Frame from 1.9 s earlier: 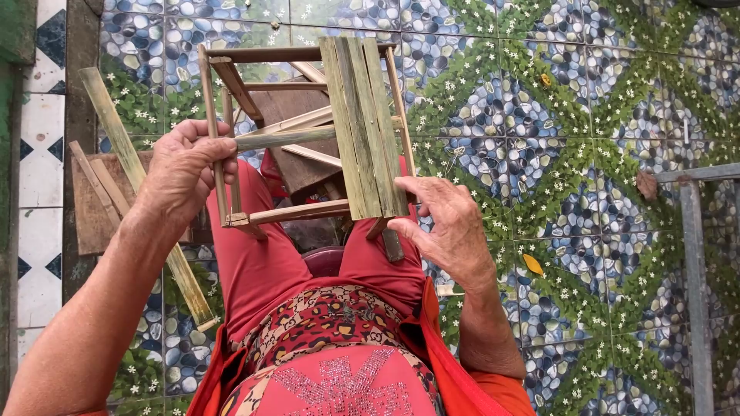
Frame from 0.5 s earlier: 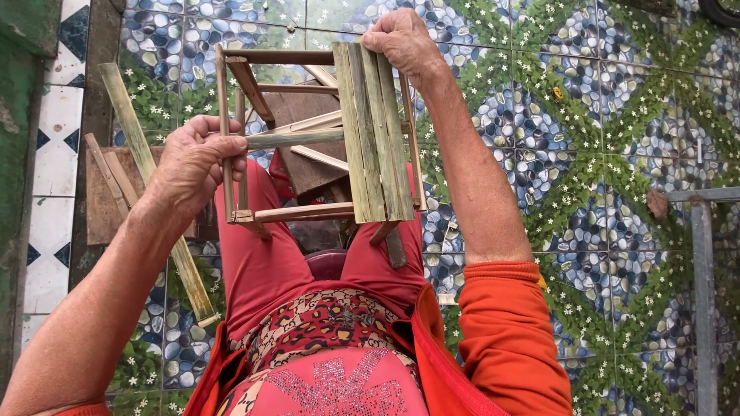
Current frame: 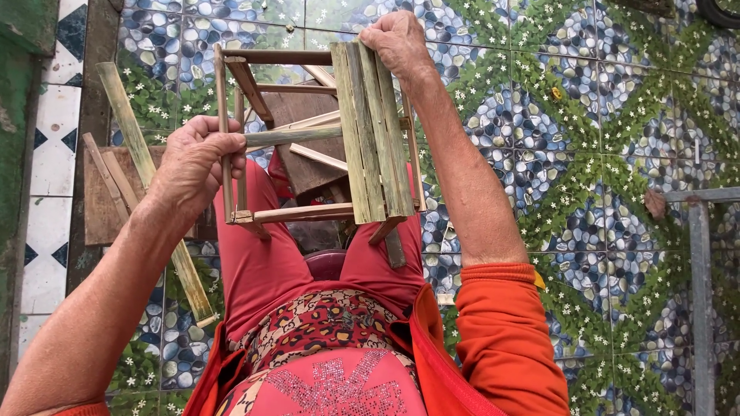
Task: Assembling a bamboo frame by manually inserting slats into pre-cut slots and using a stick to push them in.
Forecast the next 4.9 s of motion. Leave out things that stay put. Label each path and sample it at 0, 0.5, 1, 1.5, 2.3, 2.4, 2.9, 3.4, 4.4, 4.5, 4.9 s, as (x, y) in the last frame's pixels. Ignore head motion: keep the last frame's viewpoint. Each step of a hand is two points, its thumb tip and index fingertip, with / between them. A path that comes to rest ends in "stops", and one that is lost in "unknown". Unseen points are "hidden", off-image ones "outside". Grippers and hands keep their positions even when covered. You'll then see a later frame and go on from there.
right hand: (364, 37)/(374, 49) (363, 36)/(371, 49) (363, 35)/(371, 46) (363, 32)/(369, 46) (336, 137)/(378, 89) (337, 116)/(378, 86) (337, 105)/(374, 85) (338, 105)/(372, 87) (350, 85)/(372, 88) (382, 74)/(390, 80) (435, 112)/(430, 109)

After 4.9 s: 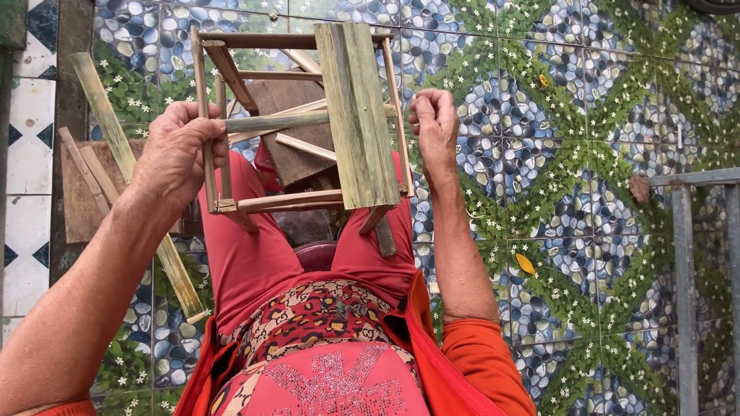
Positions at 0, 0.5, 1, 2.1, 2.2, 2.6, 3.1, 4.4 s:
narrow green bamboo slat: hidden hidden hidden (432, 111) (419, 103) (396, 111) (391, 114) (389, 116)
right hand: (424, 99)/(418, 96) (387, 141)/(383, 139) (378, 178)/(379, 170) (443, 161)/(438, 153) (432, 150)/(429, 131) (406, 150)/(406, 130) (399, 154)/(402, 138) (362, 33)/(359, 32)

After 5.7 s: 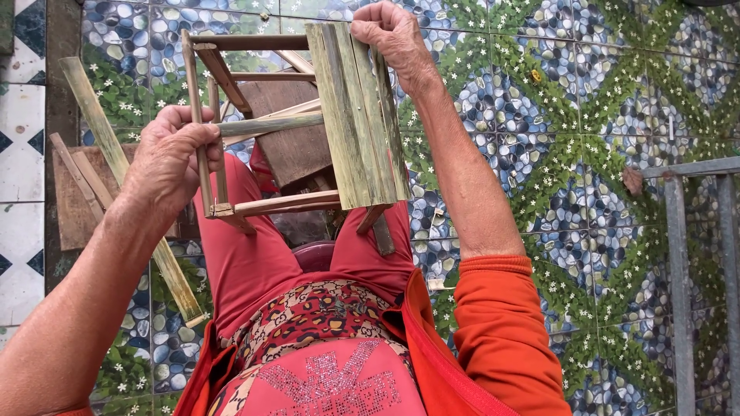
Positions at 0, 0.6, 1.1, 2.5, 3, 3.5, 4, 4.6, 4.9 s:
narrow green bamboo slat: (388, 112) (389, 112) (402, 181) (389, 111) stops
right hand: (353, 29)/(356, 20) (377, 45)/(410, 22) (306, 101)/(355, 19) (331, 94)/(362, 37) (338, 83)/(345, 54) (338, 88)/(346, 55) (341, 88)/(346, 58) (345, 75)/(354, 40) (330, 126)/(326, 97)

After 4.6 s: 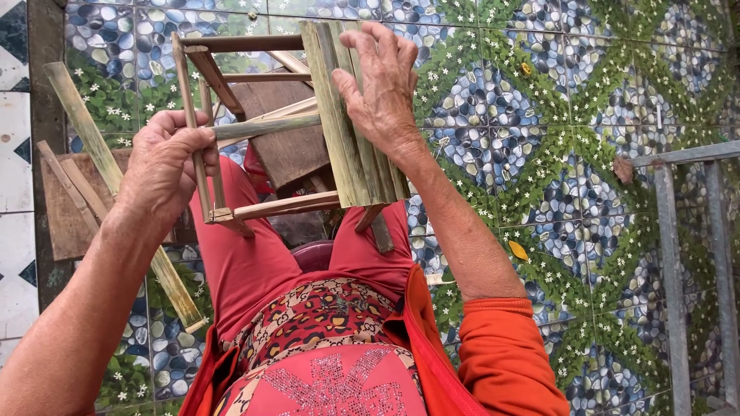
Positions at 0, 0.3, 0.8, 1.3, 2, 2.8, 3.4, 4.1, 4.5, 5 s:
right hand: (337, 76)/(345, 39) (324, 128)/(319, 98) (343, 214)/(340, 161) (339, 213)/(340, 162) (314, 206)/(321, 135) (300, 212)/(312, 137) (296, 238)/(282, 237) (371, 272)/(341, 263) (334, 71)/(357, 13) (312, 22)/(306, 27)

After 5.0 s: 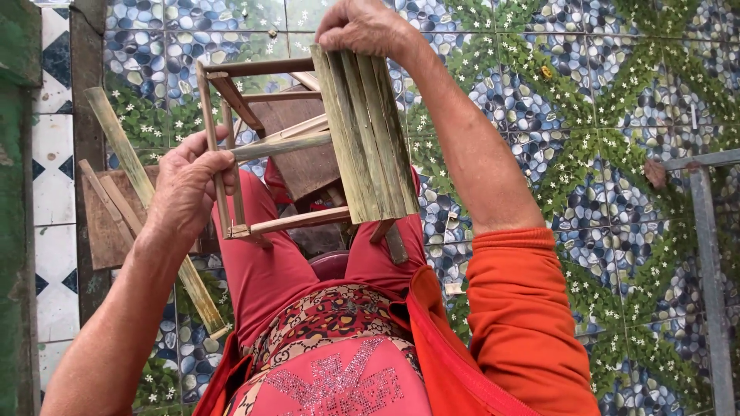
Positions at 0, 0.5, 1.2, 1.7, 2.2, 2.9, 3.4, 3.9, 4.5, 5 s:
right hand: (325, 41)/(318, 46) (326, 43)/(321, 45) (331, 42)/(325, 47) (332, 41)/(327, 47) (335, 42)/(328, 48) (334, 41)/(328, 46) (317, 62)/(319, 57) (325, 55)/(322, 53) (339, 50)/(348, 51) (348, 43)/(350, 48)

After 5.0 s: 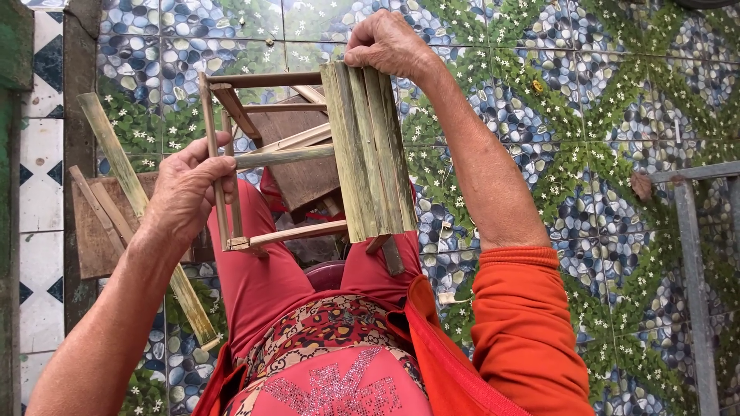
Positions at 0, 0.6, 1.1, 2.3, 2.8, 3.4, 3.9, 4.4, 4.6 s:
right hand: (350, 58)/(351, 62) (370, 48)/(377, 55) (364, 57)/(369, 68) (406, 156)/(400, 126) (399, 145)/(395, 106) (389, 149)/(386, 111) (389, 146)/(385, 109) (380, 145)/(386, 100) (357, 145)/(367, 91)

